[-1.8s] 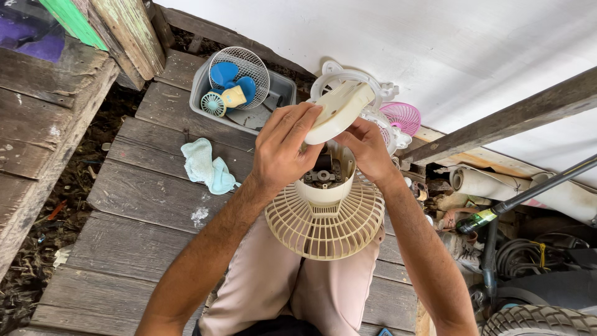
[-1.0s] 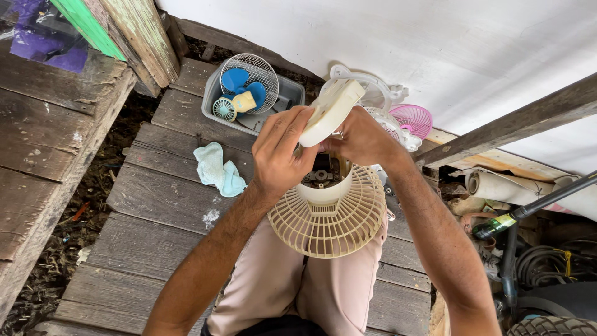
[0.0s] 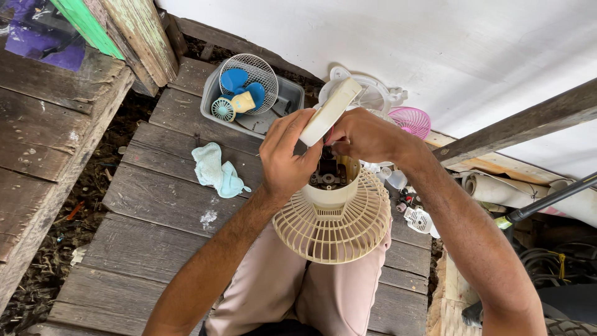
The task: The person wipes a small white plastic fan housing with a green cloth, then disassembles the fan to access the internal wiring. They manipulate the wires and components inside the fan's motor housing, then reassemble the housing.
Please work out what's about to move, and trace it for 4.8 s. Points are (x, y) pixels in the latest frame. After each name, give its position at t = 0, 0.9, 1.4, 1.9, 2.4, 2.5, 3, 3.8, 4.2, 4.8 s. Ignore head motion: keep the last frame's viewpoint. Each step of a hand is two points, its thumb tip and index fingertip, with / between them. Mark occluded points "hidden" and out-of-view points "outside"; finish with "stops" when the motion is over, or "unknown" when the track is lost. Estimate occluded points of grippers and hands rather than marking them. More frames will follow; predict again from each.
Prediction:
cream fan motor housing with grille: (330, 200) (336, 209) (336, 210) (330, 207) (335, 208) (334, 209) (336, 209) (338, 213) stops
cream plastic motor cover: (330, 112) (334, 119) (330, 122) (312, 111) (318, 113) (315, 113) stops
left hand: (317, 133)/(309, 109) (319, 136)/(309, 114) (316, 135)/(309, 114) (303, 133)/(292, 115) (307, 135)/(298, 117) (306, 133)/(297, 116) (303, 133)/(293, 118) (307, 134)/(299, 119) (308, 138)/(300, 126) (306, 137)/(299, 126)
right hand: (334, 151)/(324, 144) (341, 159)/(334, 139) (346, 136)/(328, 134) (338, 152)/(316, 127) (349, 137)/(327, 132) (354, 140)/(331, 133) (347, 139)/(321, 142) (352, 144)/(324, 146) (352, 147)/(334, 154) (346, 150)/(334, 142)

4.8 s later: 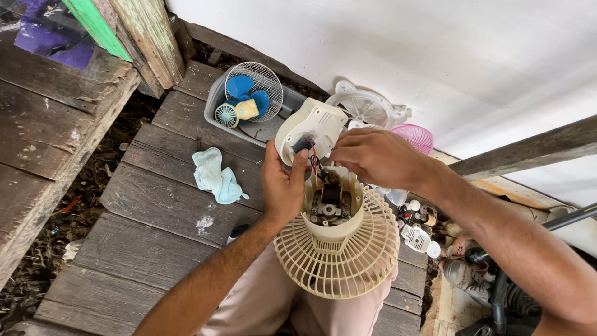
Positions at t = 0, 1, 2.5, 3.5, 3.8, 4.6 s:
cream plastic motor cover: (312, 129) (319, 132) (334, 120) stops
small blue-gray wired switch: (303, 145) (310, 148) (323, 141) (330, 142) (335, 145) (339, 147)
left hand: (305, 152)/(298, 141) (311, 153)/(300, 135) (307, 140)/(318, 134) (321, 150)/(315, 126) (325, 150)/(298, 111) (336, 157)/(331, 142)
right hand: (344, 168)/(332, 159) (359, 178)/(329, 173) (331, 156)/(327, 135) (335, 156)/(336, 135) (348, 156)/(338, 139) (349, 157)/(346, 141)

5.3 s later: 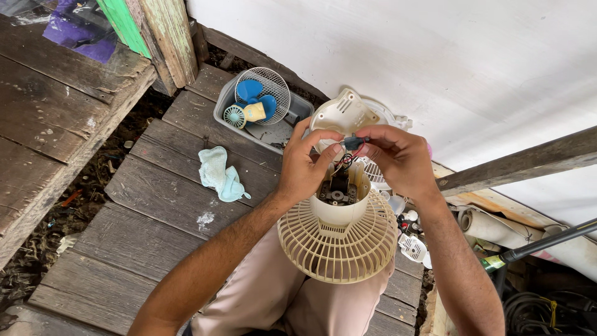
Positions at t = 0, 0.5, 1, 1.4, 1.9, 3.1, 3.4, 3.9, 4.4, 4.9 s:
cream plastic motor cover: (342, 119) (344, 119) (347, 120) (348, 123) (356, 123) (353, 124) (356, 125) (362, 129) stops
left hand: (340, 147)/(339, 137) (337, 149)/(335, 140) (334, 150)/(340, 140) (345, 156)/(344, 144) (349, 158)/(340, 147) (338, 155)/(344, 149) (335, 153)/(346, 133) (345, 154)/(340, 121) (345, 155)/(344, 127) (347, 158)/(346, 130)
right hand: (364, 148)/(358, 133) (358, 147)/(354, 132) (362, 150)/(357, 138) (372, 140)/(343, 139) (354, 157)/(346, 141) (373, 157)/(357, 139) (364, 154)/(362, 137) (365, 152)/(365, 141) (361, 153)/(361, 144) (362, 154)/(361, 147)

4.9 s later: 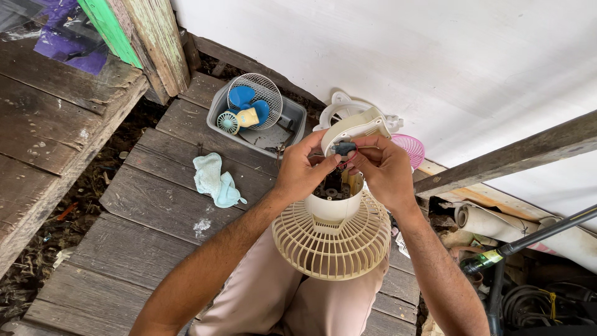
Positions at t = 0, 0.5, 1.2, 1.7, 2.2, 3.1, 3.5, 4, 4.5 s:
small blue-gray wired switch: (345, 147) (341, 147) (341, 148) (349, 160) (352, 158) (349, 151) (347, 149) (342, 150) (340, 148)
left hand: (338, 158)/(336, 131) (339, 154)/(335, 134) (341, 155)/(340, 132) (323, 151)/(341, 148) (334, 158)/(338, 154) (340, 161)/(342, 124) (346, 158)/(341, 131) (346, 156)/(339, 141) (339, 153)/(339, 136)
right hand: (353, 153)/(352, 147) (351, 152)/(352, 146) (347, 161)/(347, 143) (359, 164)/(356, 154) (362, 164)/(360, 154) (356, 156)/(360, 143) (353, 155)/(358, 144) (350, 157)/(353, 144) (357, 172)/(357, 161)

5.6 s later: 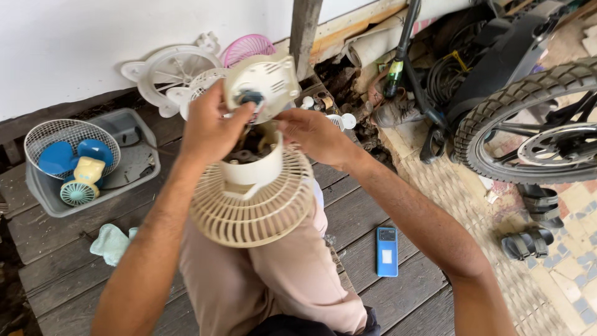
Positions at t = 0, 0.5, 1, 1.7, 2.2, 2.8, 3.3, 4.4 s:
cream fan motor housing with grille: (252, 175) (209, 195) (199, 200) (205, 200) (224, 196) (242, 193) (256, 188) (261, 184)
cream plastic motor cover: (261, 87) (224, 118) (219, 130) (227, 133) (244, 126) (253, 102) (264, 93) (270, 99)
small blue-gray wired switch: (250, 99) (216, 127) (212, 137) (218, 137) (234, 131) (240, 119) (252, 115) (259, 112)
left hand: (252, 107)/(247, 88) (215, 132)/(214, 117) (211, 142)/(211, 132) (220, 143)/(220, 134) (235, 139)/(232, 127) (247, 130)/(242, 112) (256, 126)/(250, 105) (264, 119)/(255, 107)
right hand: (281, 127)/(273, 126) (276, 146)/(275, 144) (287, 178)/(286, 178) (282, 176)/(284, 176) (266, 135)/(266, 127) (248, 125)/(243, 109) (261, 113)/(253, 99) (281, 106)/(269, 94)

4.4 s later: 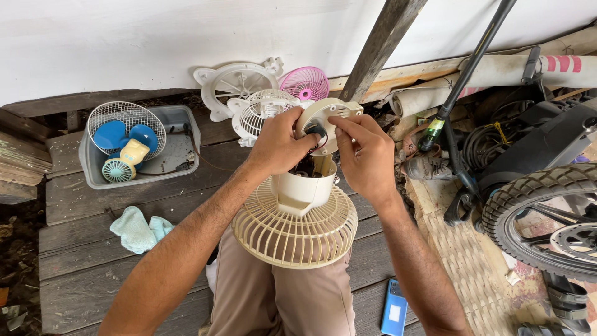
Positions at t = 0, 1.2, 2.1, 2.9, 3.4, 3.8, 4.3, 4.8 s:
small blue-gray wired switch: (315, 131) (318, 131) hidden (326, 141) (325, 140) (327, 141) (329, 143) (332, 144)
left hand: (319, 138)/(311, 125) (321, 138)/(311, 130) (326, 141)/(315, 132) (317, 131)/(323, 132) (317, 148)/(320, 134) (319, 150)/(322, 133) (320, 144)/(324, 99) (320, 147)/(321, 137)
right hand: (340, 130)/(332, 116) (330, 128)/(324, 117) (329, 135)/(315, 128) (338, 135)/(322, 131) (335, 137)/(315, 128) (332, 148)/(315, 131) (341, 138)/(328, 131) (345, 138)/(337, 130)

